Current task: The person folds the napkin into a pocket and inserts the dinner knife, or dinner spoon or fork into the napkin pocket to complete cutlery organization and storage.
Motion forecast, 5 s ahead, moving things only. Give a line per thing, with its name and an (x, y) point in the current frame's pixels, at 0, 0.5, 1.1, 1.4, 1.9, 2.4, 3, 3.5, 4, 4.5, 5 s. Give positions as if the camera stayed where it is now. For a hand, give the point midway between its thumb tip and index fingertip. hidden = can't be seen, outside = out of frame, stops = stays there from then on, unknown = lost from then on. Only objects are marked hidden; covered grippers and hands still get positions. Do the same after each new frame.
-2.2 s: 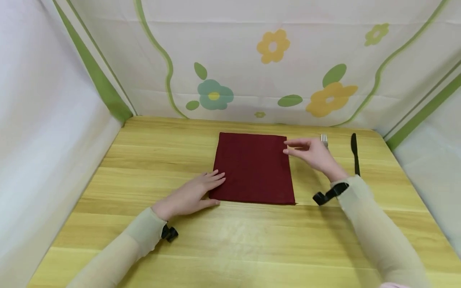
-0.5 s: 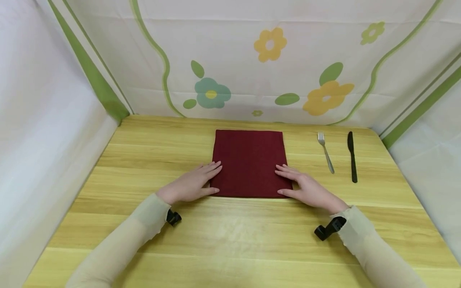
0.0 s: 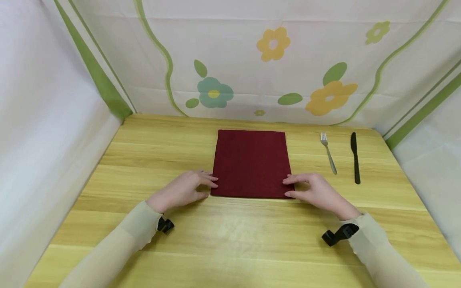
left hand: (213, 192) (215, 190) (216, 169) (213, 164) (210, 164) (214, 174) (208, 172) (209, 168) (211, 165) (214, 160) (213, 160)
right hand: (285, 191) (285, 194) (283, 191) (289, 182) (288, 174) (289, 171) (291, 171) (290, 169) (286, 168) (286, 165) (288, 163)

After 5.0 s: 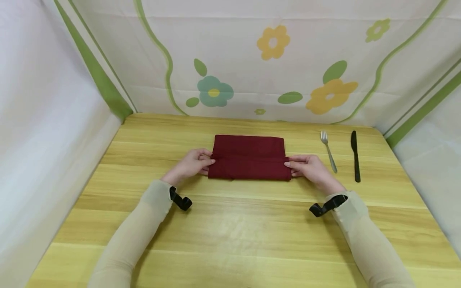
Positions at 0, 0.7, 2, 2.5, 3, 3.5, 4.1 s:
left hand: (213, 159) (213, 158) (224, 185) (225, 183) (241, 161) (243, 159) (243, 158)
right hand: (288, 161) (285, 161) (276, 178) (272, 176) (280, 161) (281, 157) (277, 159)

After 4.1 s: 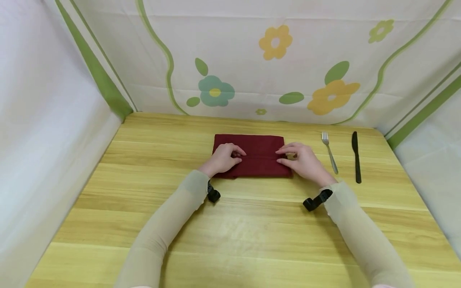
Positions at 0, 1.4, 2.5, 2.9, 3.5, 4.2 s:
dark red cloth napkin: (251, 157) (250, 157) (250, 158) (250, 158) (251, 160) (251, 167)
left hand: (244, 158) (219, 135) (219, 139) (221, 138) (222, 142) (219, 161)
right hand: (278, 159) (280, 135) (279, 140) (281, 140) (285, 144) (286, 162)

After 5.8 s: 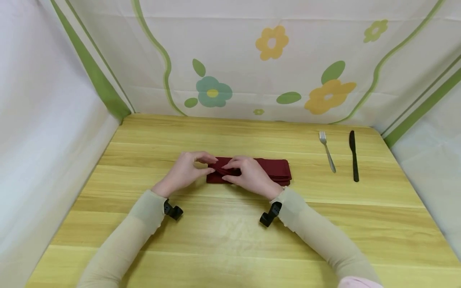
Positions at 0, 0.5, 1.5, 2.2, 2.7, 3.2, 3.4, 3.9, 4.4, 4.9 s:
left hand: (215, 166) (210, 166) (212, 170) (212, 173) (211, 172) (211, 172) (212, 171) (211, 166) (214, 162) (223, 175)
right hand: (222, 173) (228, 165) (223, 166) (218, 175) (219, 171) (218, 172) (218, 173) (217, 170) (218, 171) (242, 181)

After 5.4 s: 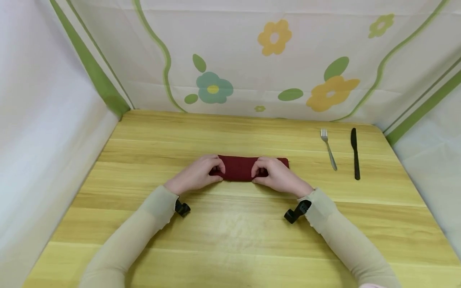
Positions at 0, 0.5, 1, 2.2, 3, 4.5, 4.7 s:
dark red cloth napkin: (247, 169) (250, 169) (251, 170) (250, 170) (250, 170) (250, 155) (249, 156)
left hand: (223, 178) (229, 177) (229, 178) (222, 176) (216, 159) (216, 148) (216, 150)
right hand: (253, 181) (274, 179) (285, 182) (289, 183) (289, 169) (286, 151) (285, 152)

